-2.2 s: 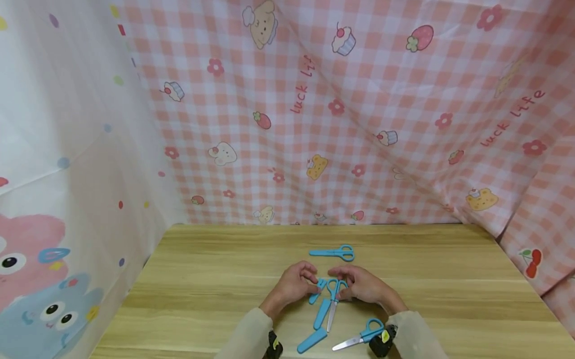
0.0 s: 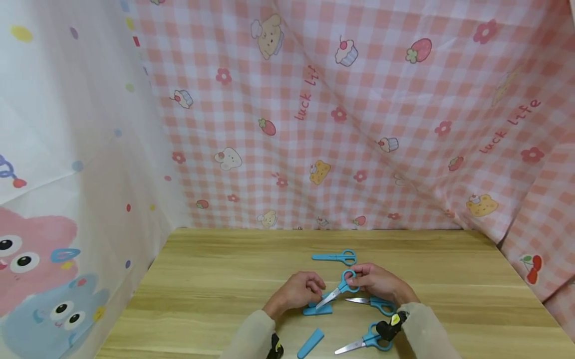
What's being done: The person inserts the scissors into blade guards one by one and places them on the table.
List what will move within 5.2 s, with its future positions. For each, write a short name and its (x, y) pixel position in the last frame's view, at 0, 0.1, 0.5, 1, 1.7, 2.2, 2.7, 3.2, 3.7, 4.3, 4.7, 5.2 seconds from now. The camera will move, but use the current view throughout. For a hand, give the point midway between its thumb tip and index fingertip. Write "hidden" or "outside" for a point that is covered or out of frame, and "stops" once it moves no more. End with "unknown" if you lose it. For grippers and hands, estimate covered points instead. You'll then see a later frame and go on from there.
blue-handled scissors: (342, 287) (343, 286) (350, 283) (352, 281) (357, 276) (356, 274) (360, 272) (359, 271) (357, 271) (359, 268) (358, 270) (355, 272)
blue blade guard: (319, 298) (319, 298) (320, 297) (322, 295) (320, 293) (314, 286) (311, 278) (308, 274) stops
left hand: (320, 289) (320, 288) (320, 287) (321, 286) (321, 285) (314, 278) (311, 270) stops
right hand: (342, 276) (343, 275) (351, 271) (346, 265) (354, 262) stops

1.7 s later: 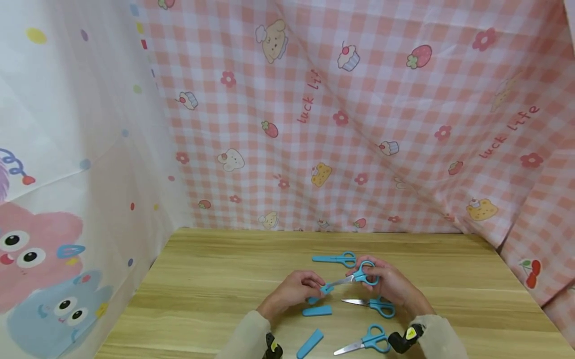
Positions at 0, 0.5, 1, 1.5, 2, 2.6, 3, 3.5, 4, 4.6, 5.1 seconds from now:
blue blade guard: (320, 294) (314, 286) (311, 279) (309, 275) (307, 274) (307, 271) (308, 273) stops
left hand: (321, 286) (315, 279) (312, 271) (308, 269) (309, 267) stops

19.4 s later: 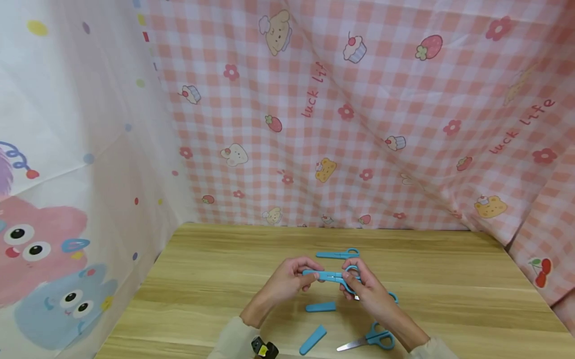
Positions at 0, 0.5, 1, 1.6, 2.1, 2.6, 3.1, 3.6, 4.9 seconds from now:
right hand: (338, 265) (340, 265) (340, 265) (342, 265) (344, 264) (347, 262) stops

